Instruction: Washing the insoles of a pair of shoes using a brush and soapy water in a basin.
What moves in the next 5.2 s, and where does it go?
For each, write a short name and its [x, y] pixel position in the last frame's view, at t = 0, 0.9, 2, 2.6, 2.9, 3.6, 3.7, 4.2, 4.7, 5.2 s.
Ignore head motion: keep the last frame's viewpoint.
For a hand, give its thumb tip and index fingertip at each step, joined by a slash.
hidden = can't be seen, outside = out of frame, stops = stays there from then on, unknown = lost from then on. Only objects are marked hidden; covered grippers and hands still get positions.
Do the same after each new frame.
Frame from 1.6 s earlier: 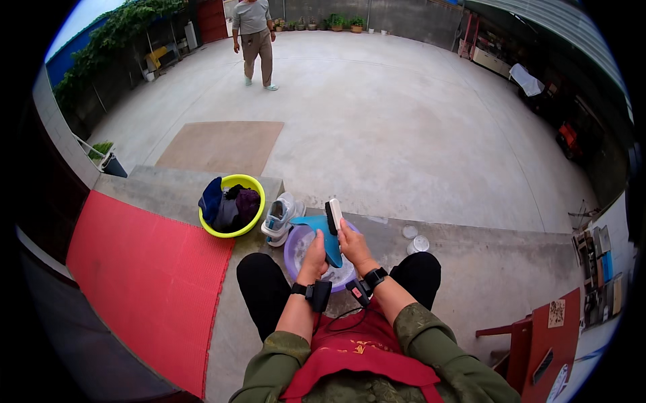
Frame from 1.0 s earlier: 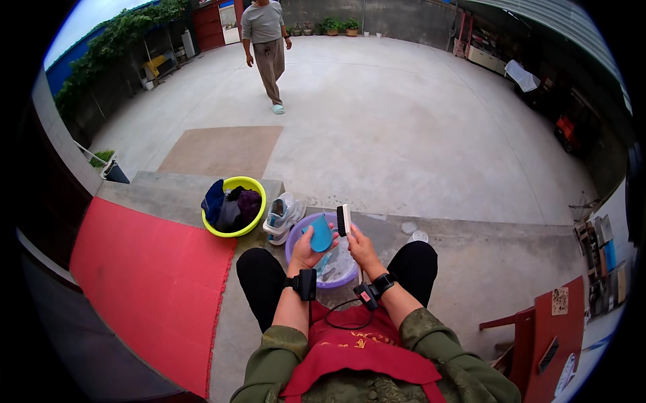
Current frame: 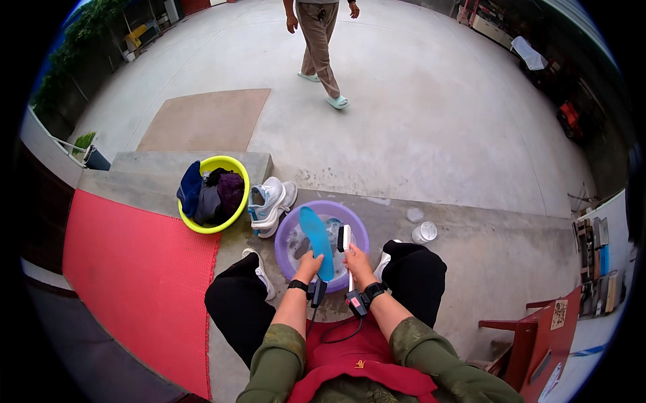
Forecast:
white scrub brush with black bristles: [346, 245] [339, 266] [331, 255] [331, 262] [328, 252] [326, 253] [321, 268] [323, 255] [341, 241] [334, 254]
blue shoe insole: [318, 240] [319, 254] [315, 249] [328, 253] [326, 263] [324, 266] [320, 276] [317, 264] [324, 256] [328, 252]
left hand: [322, 253]/[318, 251] [327, 271]/[321, 261] [315, 259]/[322, 260] [324, 263]/[335, 264] [321, 266]/[331, 267] [323, 267]/[326, 267] [319, 272]/[322, 271] [311, 267]/[313, 267] [312, 262]/[320, 261] [324, 259]/[333, 257]
right hand: [344, 248]/[348, 240] [335, 269]/[341, 266] [333, 259]/[335, 254] [337, 271]/[336, 262] [333, 259]/[331, 248] [331, 263]/[328, 251] [330, 278]/[322, 266] [329, 263]/[326, 253] [342, 248]/[343, 239] [339, 265]/[337, 253]

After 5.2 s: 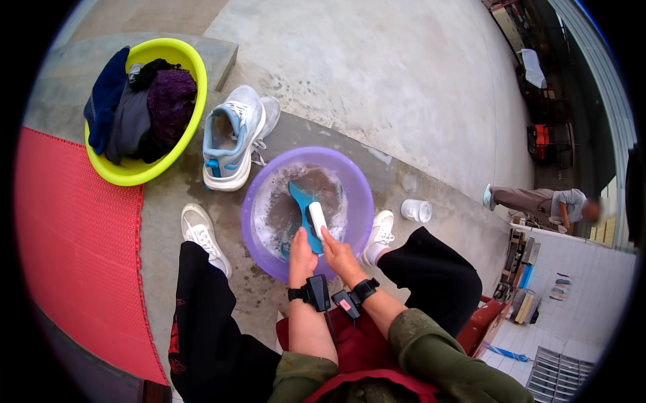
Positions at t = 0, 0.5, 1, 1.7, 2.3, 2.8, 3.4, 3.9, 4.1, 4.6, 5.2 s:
white scrub brush with black bristles: [319, 224] [315, 239] [336, 217] [325, 208] [293, 242] [289, 228] [326, 193] [323, 200] [318, 198] [327, 201] [309, 212]
blue shoe insole: [306, 215] [304, 216] [323, 218] [306, 229] [288, 233] [279, 245] [307, 229] [321, 230] [319, 222] [310, 226] [291, 227]
left hand: [300, 224]/[311, 221] [295, 227]/[306, 223] [315, 226]/[317, 221] [308, 232]/[305, 222] [287, 229]/[302, 234] [273, 231]/[287, 234] [300, 218]/[316, 224] [321, 211]/[321, 207] [310, 210]/[312, 213] [299, 211]/[296, 208] [290, 225]/[291, 220]
right hand: [324, 240]/[323, 223] [322, 258]/[321, 240] [329, 229]/[338, 211] [326, 221]/[328, 209] [304, 259]/[296, 241] [302, 240]/[292, 225] [324, 198]/[320, 198] [329, 217]/[325, 220] [330, 213]/[324, 225] [321, 215]/[322, 203] [314, 228]/[312, 215]

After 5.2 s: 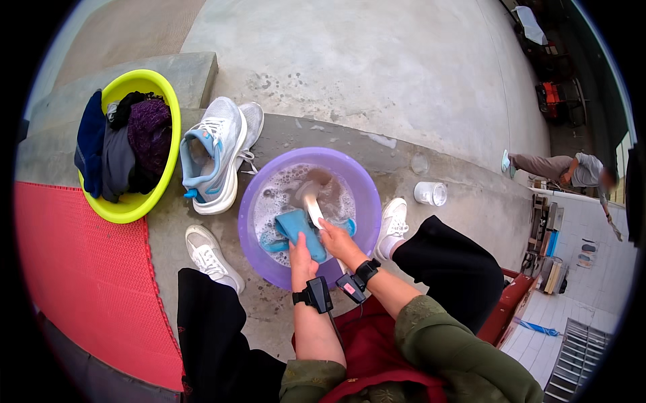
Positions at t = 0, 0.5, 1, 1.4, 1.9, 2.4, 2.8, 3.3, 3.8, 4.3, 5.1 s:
white scrub brush with black bristles: [315, 214] [305, 231] [314, 237] [322, 241] [316, 248] [337, 198] [334, 204] [328, 210] [355, 186] [387, 198] [391, 212]
blue shoe insole: [300, 231] [293, 228] [297, 227] [303, 221] [305, 221] [323, 211] [325, 230] [324, 228] [333, 218] [369, 245] [382, 245]
left hand: [298, 229]/[299, 223] [287, 228]/[301, 225] [290, 226]/[303, 222] [305, 225]/[309, 219] [292, 230]/[312, 228] [325, 223]/[319, 216] [318, 224]/[321, 220] [315, 223]/[318, 220] [327, 213]/[326, 201] [375, 228]/[370, 230] [386, 240]/[383, 201]
right hand: [322, 230]/[319, 216] [318, 247]/[311, 232] [326, 255]/[321, 239] [333, 260]/[329, 242] [329, 267]/[322, 249] [327, 211]/[339, 194] [332, 221]/[337, 202] [337, 226]/[334, 210] [358, 206]/[366, 182] [417, 196]/[379, 197] [410, 227]/[377, 201]

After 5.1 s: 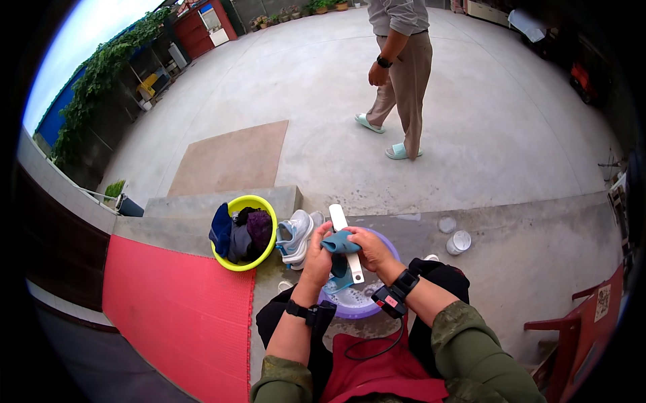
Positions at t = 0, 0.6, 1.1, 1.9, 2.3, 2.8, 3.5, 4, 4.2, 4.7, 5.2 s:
white scrub brush with black bristles: [342, 230] [346, 203] [358, 203] [360, 196] [351, 197] [356, 199] [345, 206] [351, 204] [352, 204] [350, 202] [355, 209]
left hand: [332, 236]/[331, 223] [325, 241]/[325, 224] [329, 251]/[326, 227] [342, 241]/[337, 227] [323, 227]/[336, 231] [328, 225]/[350, 231] [327, 233]/[341, 235] [333, 230]/[350, 235] [335, 230]/[351, 233] [332, 229]/[348, 231] [334, 247]/[332, 220]
right hand: [349, 233]/[340, 229] [349, 230]/[345, 219] [362, 225]/[361, 204] [351, 220]/[365, 195] [344, 224]/[358, 195] [352, 217]/[363, 195] [343, 230]/[353, 201] [351, 225]/[359, 200] [351, 225]/[360, 200] [349, 221]/[358, 196] [360, 211]/[357, 206]

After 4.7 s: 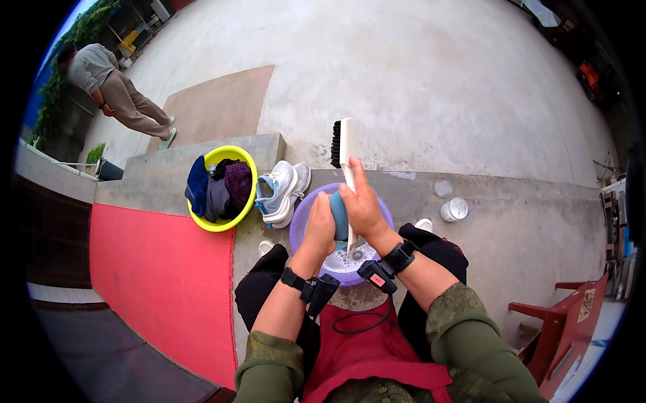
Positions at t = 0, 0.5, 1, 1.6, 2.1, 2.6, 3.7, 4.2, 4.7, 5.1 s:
white scrub brush with black bristles: [346, 159] [350, 166] [364, 165] [360, 163] [341, 180] [320, 190] [344, 233] [363, 239] [352, 241] [360, 248]
blue shoe insole: [338, 216] [342, 203] [330, 203] [326, 184] [318, 200] [298, 200] [308, 201] stops
blue shoe insole: [337, 242] [337, 242] [337, 242] [337, 242] [337, 242] [337, 242] [337, 242] [355, 254] [340, 244] [345, 252]
left hand: [322, 190]/[341, 192] [325, 215]/[323, 180] [316, 203]/[318, 192] [317, 211]/[317, 192] [312, 226]/[314, 205] [277, 218]/[281, 202] [308, 230]/[305, 230] [343, 266]/[338, 266] [344, 253]/[349, 249] [349, 249]/[356, 244]
right hand: [344, 183]/[357, 152] [357, 170]/[352, 162] [362, 173]/[365, 156] [347, 188]/[349, 164] [336, 203]/[335, 186] [318, 213]/[316, 198] [341, 247]/[342, 238] [361, 251]/[368, 242] [354, 259]/[358, 246] [365, 265]/[369, 250]

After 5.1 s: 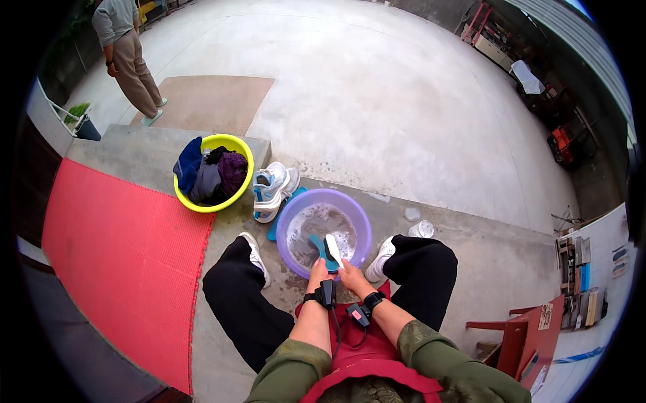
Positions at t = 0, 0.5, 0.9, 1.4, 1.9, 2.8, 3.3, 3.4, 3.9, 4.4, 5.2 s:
white scrub brush with black bristles: [334, 251] [323, 249] [330, 249] [323, 261] [326, 261] [326, 249] [325, 249] [316, 258] [323, 257] [337, 239] [334, 214]
blue shoe insole: [323, 251] [316, 253] [322, 250] [313, 243] [310, 246] [319, 245] [324, 244] [309, 244] [309, 248] [323, 241] [321, 237]
left hand: [321, 253]/[327, 249] [310, 247]/[319, 243] [317, 246]/[325, 243] [311, 244]/[320, 242] [310, 244]/[318, 242] [313, 243]/[321, 244] [312, 240]/[323, 242] [302, 243]/[314, 240] [308, 244]/[316, 243] [311, 235]/[323, 231] [310, 233]/[322, 235]
right hand: [338, 266]/[341, 254] [330, 266]/[331, 255] [339, 266]/[340, 255] [337, 281]/[334, 267] [341, 274]/[338, 264] [334, 264]/[334, 253] [332, 262]/[330, 251] [328, 272]/[326, 261] [336, 273]/[333, 261] [346, 260]/[346, 249] [331, 243]/[334, 231]

